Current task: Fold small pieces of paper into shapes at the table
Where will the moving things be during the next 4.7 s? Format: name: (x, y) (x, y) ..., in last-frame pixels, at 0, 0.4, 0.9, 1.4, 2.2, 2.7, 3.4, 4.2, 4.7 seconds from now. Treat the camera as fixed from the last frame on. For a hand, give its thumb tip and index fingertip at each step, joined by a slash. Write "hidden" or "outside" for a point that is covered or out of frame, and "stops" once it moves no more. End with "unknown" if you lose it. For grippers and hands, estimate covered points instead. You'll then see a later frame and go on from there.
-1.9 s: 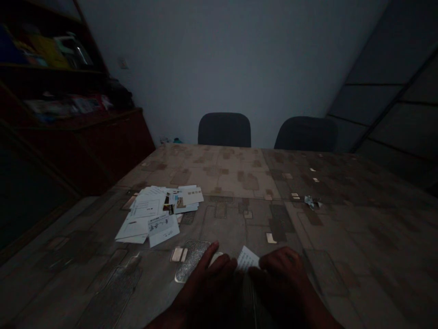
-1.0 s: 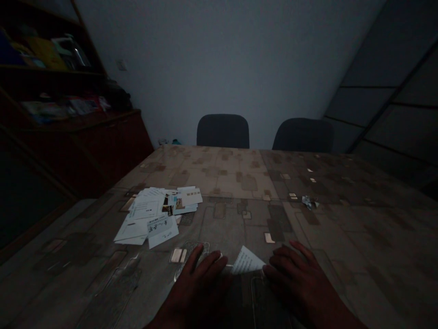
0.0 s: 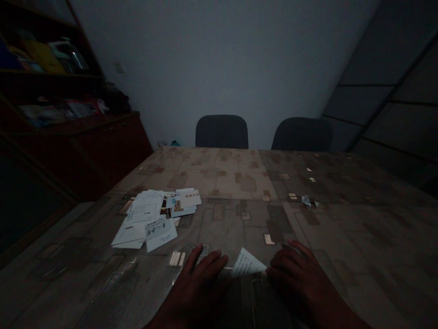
small white printed paper: (247, 263) (247, 262) (246, 260) (246, 257) (247, 266) (245, 266) (250, 260) (251, 269) (245, 245)
left hand: (224, 283)/(230, 273) (239, 268)/(236, 269) (237, 258)/(233, 270) (239, 252)/(236, 260) (230, 258)/(235, 263) (225, 258)/(230, 266) (240, 265)/(243, 246) (244, 278)/(248, 263) (230, 252)/(232, 258)
right hand: (276, 271)/(268, 276) (257, 269)/(250, 265) (254, 261)/(253, 264) (250, 267)/(250, 260) (254, 255)/(258, 268) (259, 254)/(252, 242) (261, 247)/(260, 250) (258, 251)/(256, 254) (266, 243)/(261, 241)

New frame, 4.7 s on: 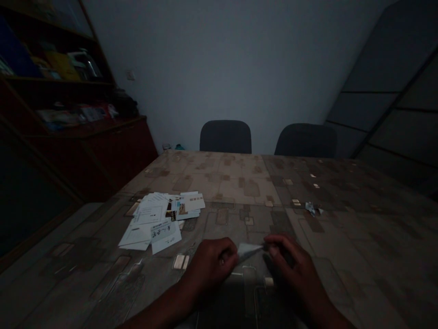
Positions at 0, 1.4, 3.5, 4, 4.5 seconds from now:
small white printed paper: (248, 250) (258, 275) (250, 280) stops
left hand: (233, 257)/(235, 263) (247, 265)/(252, 264) unknown
right hand: (269, 250)/(264, 246) (267, 265)/(263, 277) (260, 274)/(267, 281) (260, 274)/(267, 281) (260, 274)/(264, 277)

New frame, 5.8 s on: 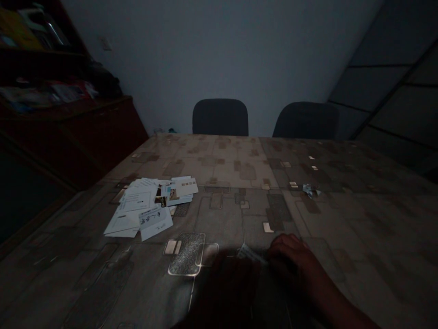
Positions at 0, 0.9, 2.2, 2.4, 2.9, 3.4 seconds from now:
left hand: (263, 312)/(259, 270) (265, 312)/(257, 275) (250, 308)/(250, 272) (236, 303)/(239, 273) (219, 292)/(223, 264) (238, 297)/(240, 279)
right hand: (271, 256)/(269, 266) (269, 260)/(267, 264) (270, 268)/(270, 269) (270, 268)/(269, 267) (269, 268)/(268, 267) (263, 261)/(269, 271)

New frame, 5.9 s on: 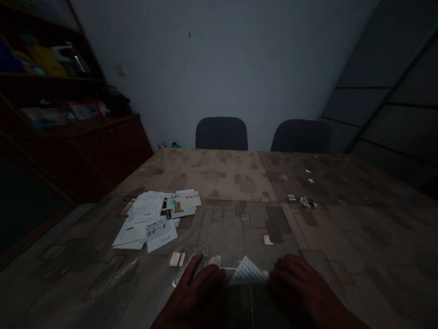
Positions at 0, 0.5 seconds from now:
left hand: (224, 299)/(226, 291) (235, 290)/(234, 268)
right hand: (272, 283)/(272, 294) (257, 283)/(254, 263)

